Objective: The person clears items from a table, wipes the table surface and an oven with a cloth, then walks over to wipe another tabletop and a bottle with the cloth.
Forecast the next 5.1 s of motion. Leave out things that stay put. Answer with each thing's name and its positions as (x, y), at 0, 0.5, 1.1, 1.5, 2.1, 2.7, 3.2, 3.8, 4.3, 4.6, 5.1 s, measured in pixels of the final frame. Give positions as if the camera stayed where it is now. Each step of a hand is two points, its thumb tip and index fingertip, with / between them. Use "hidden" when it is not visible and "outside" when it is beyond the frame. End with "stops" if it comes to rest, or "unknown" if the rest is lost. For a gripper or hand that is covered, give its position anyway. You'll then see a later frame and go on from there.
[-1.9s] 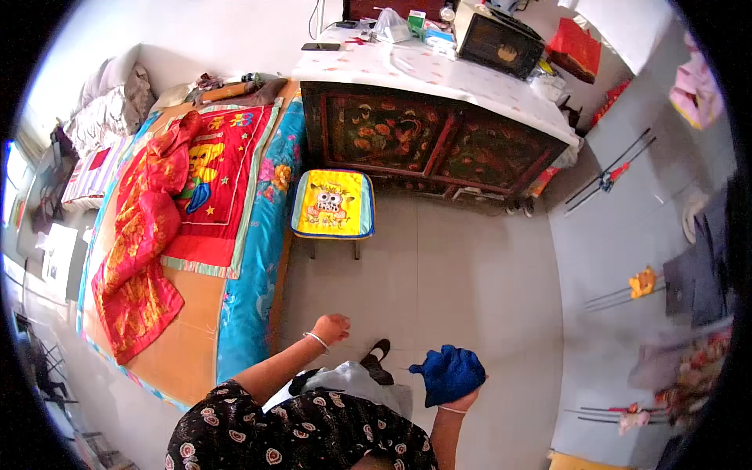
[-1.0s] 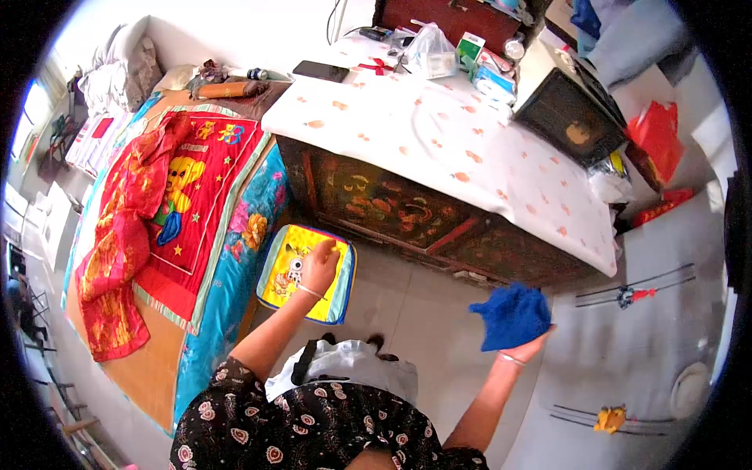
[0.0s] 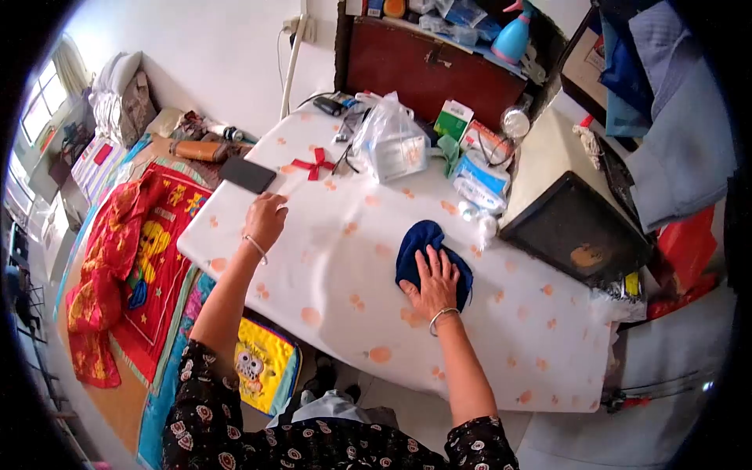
blue cleaning cloth: (431, 261) (431, 255) (431, 252) (431, 249) (426, 248) (427, 246) (428, 244) (429, 246) stops
red ribbon bow: (316, 164) (323, 159) (380, 20) (371, 9) (371, 9) (372, 84) outside hidden hidden hidden hidden
clear plastic bag of medicine boxes: (390, 141) (390, 141) (390, 141) (390, 141) (390, 141) (390, 141) (390, 141) (390, 141) (404, 152) (405, 162) (411, 168)
left hand: (285, 209)/(284, 203) (312, 167)/(313, 164) (374, 21)/(372, 17) (365, 45)/(364, 43) (333, 90)/(337, 91) (369, 87)/(370, 86) outside (379, 62)/(380, 63) (395, 162)/(393, 131) (396, 183)/(410, 166) (391, 189)/(402, 169)

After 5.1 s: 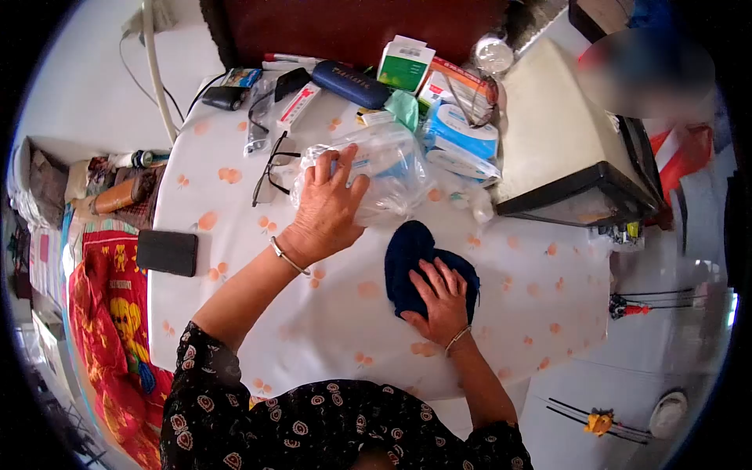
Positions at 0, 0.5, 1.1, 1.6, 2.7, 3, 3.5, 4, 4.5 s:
blue cleaning cloth: (428, 271) (430, 272) (424, 257) (429, 190) (356, 145) (334, 140) (369, 149) (391, 251) (342, 252)
clear plastic bag of medicine boxes: (370, 172) (379, 151) (375, 159) (357, 198) (306, 233) (307, 230) (304, 217) (385, 146) (351, 152)
left hand: (353, 216)/(360, 184) (359, 180)/(362, 145) (358, 197)/(357, 160) (324, 224)/(334, 198) (299, 286)/(297, 262) (299, 285)/(297, 261) (289, 261)/(289, 238) (396, 173)/(407, 138) (276, 174)/(269, 157)
right hand: (401, 313)/(414, 273) (402, 312)/(415, 274) (390, 292)/(408, 251) (402, 202)/(420, 176) (320, 161)/(336, 131) (302, 159)/(310, 130) (349, 169)/(356, 141) (361, 278)/(365, 241) (349, 218)/(347, 185)

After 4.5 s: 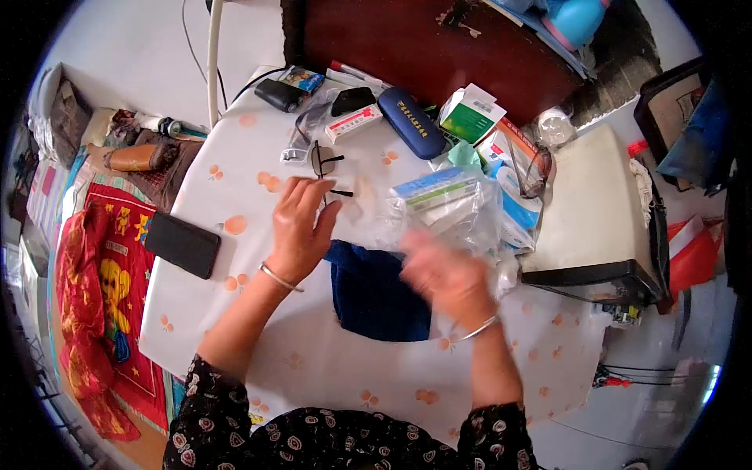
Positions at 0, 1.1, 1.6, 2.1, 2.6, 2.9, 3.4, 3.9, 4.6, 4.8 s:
blue cleaning cloth: (377, 294) (377, 294) (377, 294) (377, 294) (377, 294) (377, 294) (377, 294) (371, 288) (361, 288) (434, 245)
green and white carton: (470, 115) (402, 181) (404, 189) (415, 184) (486, 84) (466, 100) (470, 115) stops
black-framed eyeglasses: (324, 172) (324, 172) (324, 172) (324, 172) (324, 172) (324, 172) (324, 172) (324, 172) (328, 197) (322, 234)
sunglasses in a clear plastic sleeve: (308, 127) (308, 127) (308, 127) (308, 127) (308, 127) (308, 127) (308, 127) (308, 127) (281, 149) (264, 191)
slim red and white box: (354, 123) (354, 123) (354, 123) (354, 123) (354, 123) (354, 123) (354, 123) (354, 123) (364, 136) (349, 166)
small black pouch: (353, 100) (353, 100) (353, 100) (353, 100) (353, 100) (353, 100) (353, 100) (353, 100) (359, 117) (345, 144)
left hand: (334, 204)/(332, 185) (378, 192)/(364, 177) (366, 201)/(364, 186) (375, 197)/(375, 181) (367, 190)/(364, 177) (363, 191)/(364, 177) (358, 189)/(357, 175) (313, 161)/(293, 127) (348, 156)/(350, 108) (337, 188)/(338, 135)
right hand: (404, 272)/(412, 240) (413, 227)/(407, 219) (413, 237)/(407, 229) (431, 227)/(424, 221) (497, 105)/(500, 102) (466, 128)/(467, 125) (478, 117)/(500, 89) (346, 342)/(346, 301) (370, 314)/(370, 289) (469, 236)/(455, 209)

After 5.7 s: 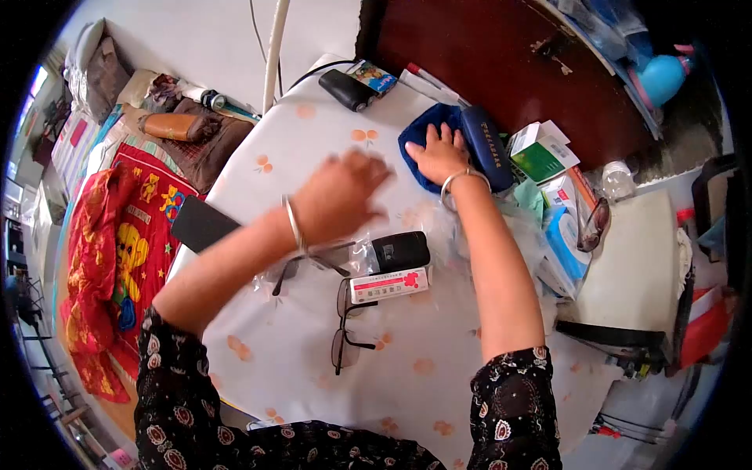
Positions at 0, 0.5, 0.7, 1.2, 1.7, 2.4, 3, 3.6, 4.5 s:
blue cleaning cloth: (435, 146) (434, 186) (427, 152) (385, 139) (314, 116) (458, 187) (341, 181) (545, 182) (498, 333)
sunglasses in a clear plastic sleeve: (315, 263) (315, 263) (315, 263) (315, 263) (315, 263) (315, 263) (284, 279) (323, 237) (386, 175)
small black pouch: (399, 251) (399, 251) (399, 251) (399, 251) (399, 251) (399, 251) (399, 251) (434, 202) (443, 189)
black oblong case: (345, 89) (355, 100) (348, 114) (314, 168) (307, 172) (381, 113) stops
left hand: (369, 222)/(389, 172) (333, 106)/(346, 86) (322, 126)/(326, 112) (275, 179)/(301, 154) (280, 193)/(301, 157) (371, 133)/(368, 99) (359, 326)/(392, 259) (401, 228)/(425, 184) (351, 220)/(367, 168)
right hand: (408, 146)/(432, 127) (412, 204)/(433, 170) (399, 153)/(421, 127) (353, 152)/(369, 120) (295, 144)/(286, 115) (437, 207)/(457, 183) (330, 205)/(317, 187) (596, 189)/(585, 166) (533, 349)/(528, 317)

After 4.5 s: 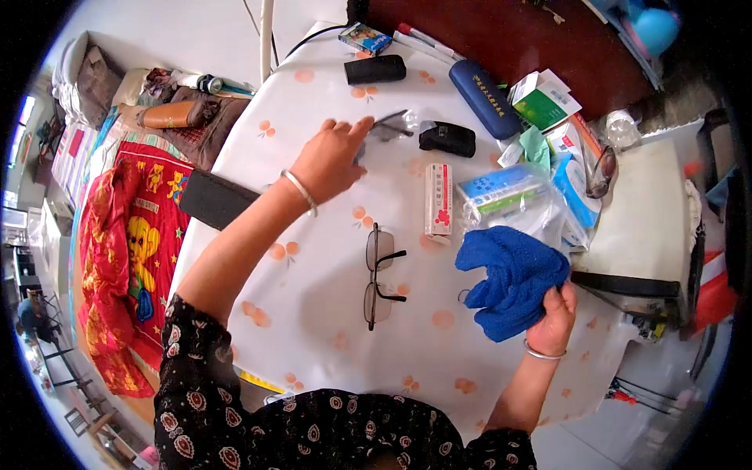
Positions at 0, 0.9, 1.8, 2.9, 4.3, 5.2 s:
blue cleaning cloth: (512, 280) (455, 296) (302, 119) (313, 184) (255, 219) (271, 225)
black-framed eyeglasses: (378, 276) (343, 303) (266, 305) (266, 305) (196, 368) (145, 331)
sunglasses in a clear plastic sleeve: (388, 127) (398, 91) stops
black smartphone: (221, 201) (221, 201) (221, 201) (205, 164) (289, 134) (289, 134)
left hand: (356, 172)/(368, 120) (337, 302)/(334, 296) (189, 194)/(169, 182) (169, 160)/(168, 147) (248, 354)/(234, 349) (174, 323)/(164, 323)
right hand: (549, 292)/(542, 260) (463, 305)/(461, 282) (269, 132)/(283, 96) (302, 218)/(292, 178) (246, 251)/(231, 213) (265, 257)/(256, 219)

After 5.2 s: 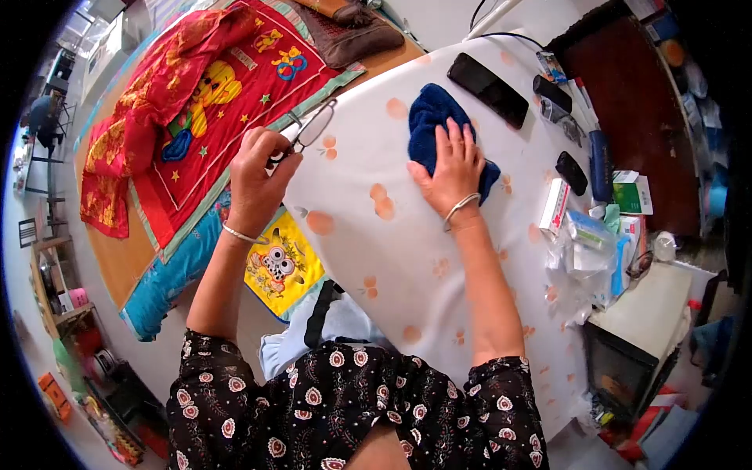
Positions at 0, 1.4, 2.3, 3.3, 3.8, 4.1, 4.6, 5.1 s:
blue cleaning cloth: (448, 141) (451, 140) (454, 140) (445, 137) (445, 137) (446, 137) (402, 151) (515, 166)
black-framed eyeglasses: (302, 133) (286, 127) (262, 123) (248, 140) (248, 139) (248, 138) (279, 127) (308, 118)
left hand: (292, 158)/(283, 150) (296, 141)/(288, 137) (290, 142)/(284, 140) (288, 144)/(284, 140) (288, 146)/(283, 141) (289, 146)/(284, 141) (293, 137)/(288, 136) (296, 138)/(291, 136)
right hand: (418, 161)/(438, 127) (423, 153)/(444, 114) (431, 154)/(442, 114) (432, 151)/(445, 112) (431, 153)/(446, 113) (431, 152)/(448, 112) (374, 186)/(378, 145) (495, 162)/(518, 143)

